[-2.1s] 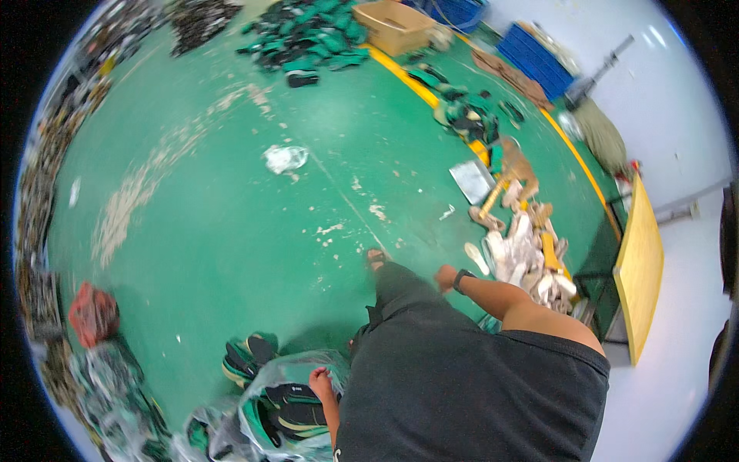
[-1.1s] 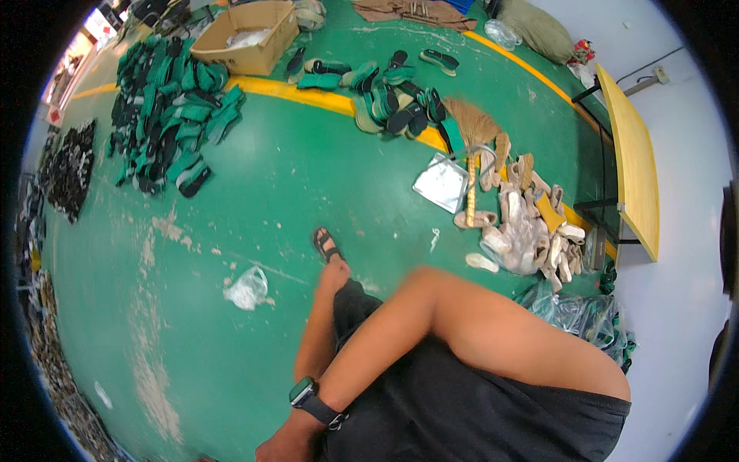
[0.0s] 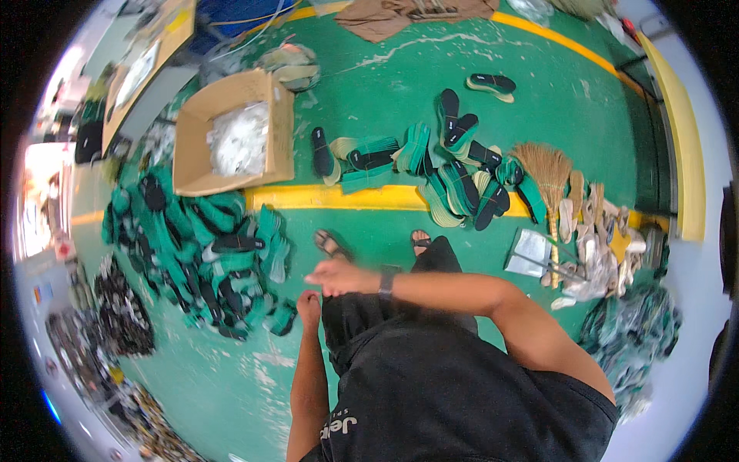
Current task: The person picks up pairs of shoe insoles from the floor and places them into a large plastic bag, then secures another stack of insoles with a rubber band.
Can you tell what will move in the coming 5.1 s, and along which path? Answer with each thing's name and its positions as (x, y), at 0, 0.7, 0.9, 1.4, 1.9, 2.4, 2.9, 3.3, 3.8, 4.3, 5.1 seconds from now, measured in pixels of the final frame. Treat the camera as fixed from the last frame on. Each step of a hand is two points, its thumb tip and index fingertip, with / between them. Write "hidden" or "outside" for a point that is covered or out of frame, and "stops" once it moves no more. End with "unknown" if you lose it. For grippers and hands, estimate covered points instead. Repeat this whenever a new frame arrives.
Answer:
clear plastic bag: (380, 385) (380, 385) (380, 385) (380, 385) (380, 385) (380, 385) (380, 385) (380, 385) (380, 385) (408, 405) (418, 407)
banded stack of black and green insoles: (324, 155) (324, 155) (322, 153) (330, 168) (329, 188) (356, 287) (472, 372) (466, 401) (431, 356) stops
banded stack of black and green insoles: (369, 173) (369, 173) (369, 172) (391, 198) (349, 196) (413, 338) (466, 412) (451, 416) (423, 378) stops
left hand: (316, 293)/(318, 292) (314, 154)/(313, 159) (323, 149)/(324, 151) (330, 168)/(328, 169) (330, 195)/(332, 194) (347, 269)/(353, 269) (472, 369)/(465, 361) (471, 401)/(465, 391) (434, 353)/(438, 344) (418, 385)/(431, 378) (453, 407)/(455, 407)
right hand: (310, 284)/(320, 290) (361, 177)/(373, 195) (366, 170)/(375, 193) (383, 206)/(403, 209) (344, 208)/(364, 205) (411, 348)/(410, 327) (464, 421)/(463, 402) (452, 420)/(439, 411) (409, 374)/(402, 379) (411, 406)/(410, 404) (406, 440)/(405, 440)

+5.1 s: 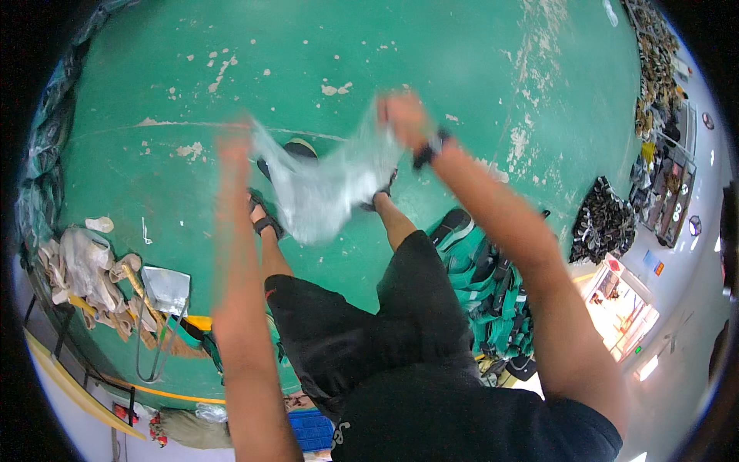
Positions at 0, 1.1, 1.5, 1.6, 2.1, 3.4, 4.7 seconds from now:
clear plastic bag: (323, 191) (192, 233) (216, 222) (221, 215) (227, 213) (211, 257) (211, 237)
banded stack of black and green insoles: (284, 182) (284, 182) (284, 182) (284, 182) (284, 182) (284, 182) (257, 217)
banded stack of black and green insoles: (298, 150) (298, 150) (306, 166) (313, 168) (302, 175) (206, 253) (191, 223)
left hand: (243, 131)/(240, 124) (182, 304)/(183, 303) (225, 292)/(233, 295) (225, 287)/(231, 289) (214, 273)/(221, 275) (213, 344)/(221, 334) (215, 310)/(219, 300)
right hand: (386, 110)/(389, 113) (243, 202)/(240, 198) (313, 192)/(321, 175) (320, 182)/(334, 169) (306, 182)/(322, 167) (195, 247)/(210, 240) (254, 236)/(262, 207)

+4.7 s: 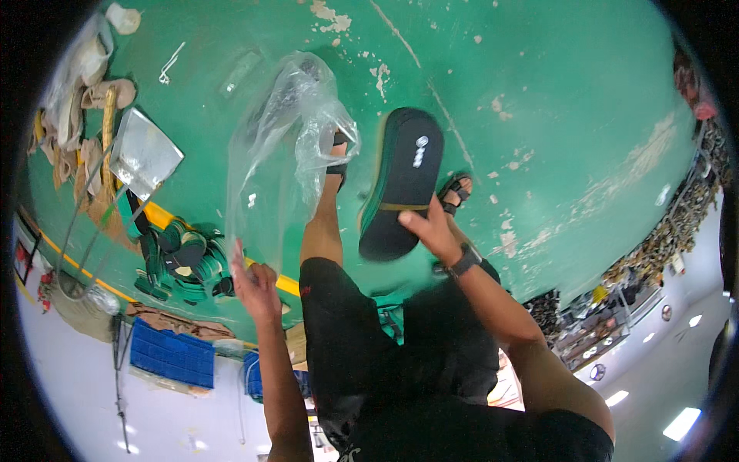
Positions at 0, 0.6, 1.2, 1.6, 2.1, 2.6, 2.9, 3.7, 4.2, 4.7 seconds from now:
clear plastic bag: (286, 144) (236, 149) (274, 144) (239, 183) (250, 329) (296, 350) (306, 349) (304, 312) (314, 329) (322, 330)
banded stack of black and green insoles: (401, 182) (280, 171) (283, 171) (240, 233) (264, 355) (310, 361) hidden hidden hidden hidden
banded stack of black and green insoles: (283, 104) (243, 116) (276, 111) (226, 165) hidden hidden hidden (307, 297) (312, 320) (319, 325)
banded stack of green and beige insoles: (263, 298) (263, 298) (263, 298) (263, 298) (263, 298) (263, 298) (263, 298) (275, 297) (303, 349) (302, 335)
left hand: (234, 263)/(240, 242) (243, 259)/(258, 236) (262, 256)/(282, 247) (248, 253)/(258, 256) (290, 348)/(297, 345) (343, 359)/(347, 359) (350, 356)/(353, 357) (334, 348)/(333, 346) (342, 345)/(336, 337) (341, 338)/(338, 328)
right hand: (397, 213)/(408, 171) (295, 121)/(293, 131) (329, 162)/(337, 158) (279, 141)/(287, 148) (263, 362)/(272, 355) (281, 353)/(282, 345) (281, 350)/(279, 342) (267, 298)/(268, 309) (286, 365)/(294, 355) (302, 350)/(303, 337)

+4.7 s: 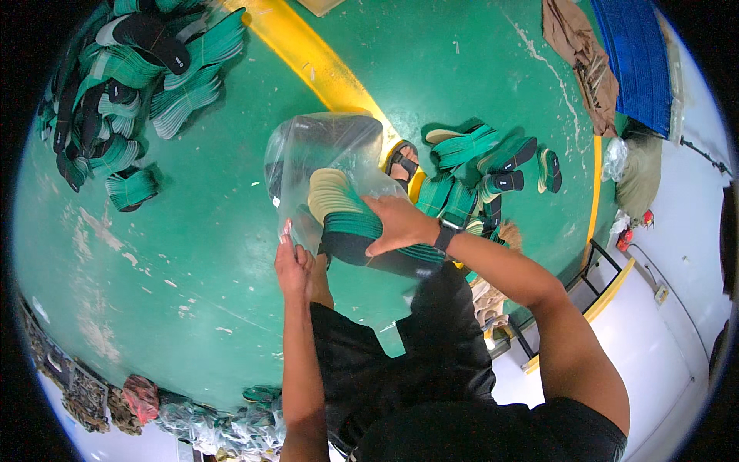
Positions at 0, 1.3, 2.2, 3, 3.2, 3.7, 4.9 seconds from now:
clear plastic bag: (323, 162) (320, 175) (392, 151) (386, 135) (390, 124) (375, 124) (459, 133)
banded stack of green and beige insoles: (364, 225) (357, 179) (404, 155) hidden hidden hidden hidden
banded stack of green insoles: (463, 146) (463, 146) (463, 146) (482, 155) (459, 175) (383, 161) (416, 143)
left hand: (284, 239)/(290, 223) (328, 248)/(333, 248) (289, 223)/(303, 222) (321, 195)/(319, 188) (331, 192)/(326, 182) (337, 208)/(345, 208) (315, 160)/(325, 177)
right hand: (374, 250)/(368, 197) (376, 144)/(383, 159) (460, 160)/(453, 147) (493, 148)/(493, 144) (487, 203)/(476, 155) (409, 120)/(403, 120) (507, 188)/(499, 206)

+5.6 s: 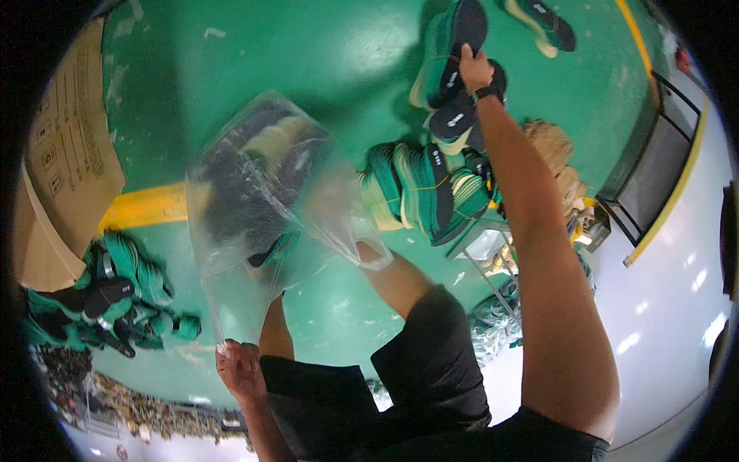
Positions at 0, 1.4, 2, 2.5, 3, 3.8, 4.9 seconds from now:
clear plastic bag: (271, 196) (244, 234) (209, 252) (204, 269) (199, 264) (243, 210) (224, 247)
banded stack of black and green insoles: (450, 52) (379, 135) (277, 303) (244, 243) (250, 224) (253, 226) hidden
banded stack of black and green insoles: (460, 115) (460, 115) (460, 115) (460, 115) (460, 115) (445, 80) (265, 262)
left hand: (225, 348)/(233, 344) (224, 356)/(231, 331) (240, 351)/(245, 327) (232, 354)/(243, 342) (222, 360)/(236, 349) (197, 352)/(200, 341) (222, 353)/(228, 329)
right hand: (458, 47)/(480, 52) (341, 247)/(358, 137) (228, 279)/(244, 277) (216, 223)/(238, 208) (207, 245)/(243, 229) (437, 94)/(475, 78) (278, 261)/(273, 241)

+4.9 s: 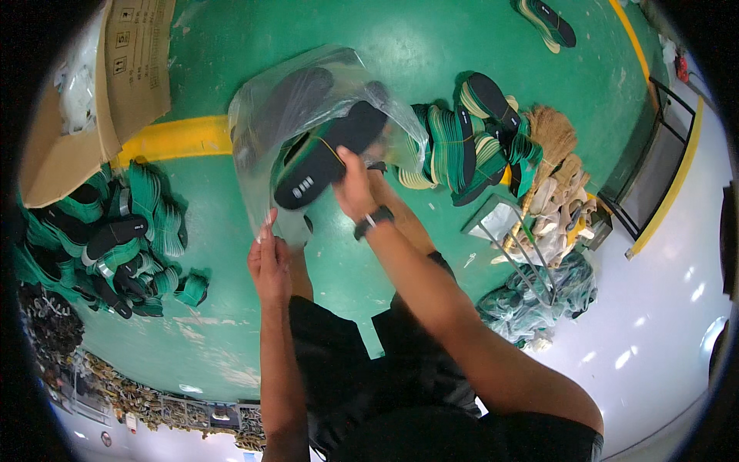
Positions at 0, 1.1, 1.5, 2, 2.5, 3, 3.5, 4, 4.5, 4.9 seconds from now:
clear plastic bag: (303, 121) (341, 137) (333, 140) (331, 138) (337, 138) (321, 139) (308, 148) (308, 143) (309, 141) (314, 141)
banded stack of black and green insoles: (329, 154) (343, 142) (329, 148) (333, 145) (344, 137) (346, 144) (326, 149) (318, 149) (310, 127) (313, 133)
banded stack of black and green insoles: (453, 148) (453, 148) (452, 138) (453, 137) (459, 143) (393, 230) (350, 178) (338, 187) (324, 167) (326, 174)
left hand: (264, 232)/(274, 214) (254, 231)/(266, 228) (253, 244)/(260, 244) (269, 247)/(273, 245) (274, 243)/(284, 253) (288, 241)/(301, 240) (288, 250)/(296, 241) (278, 248)/(288, 254) (314, 216)/(296, 190) (301, 217)/(294, 203)
right hand: (344, 151)/(337, 142) (445, 150)/(475, 143) (430, 142)/(469, 130) (435, 138)/(473, 123) (448, 144)/(481, 123) (411, 242)/(406, 193) (363, 169)/(372, 156) (333, 182)/(346, 167) (324, 187)/(347, 173) (386, 182)/(386, 175)

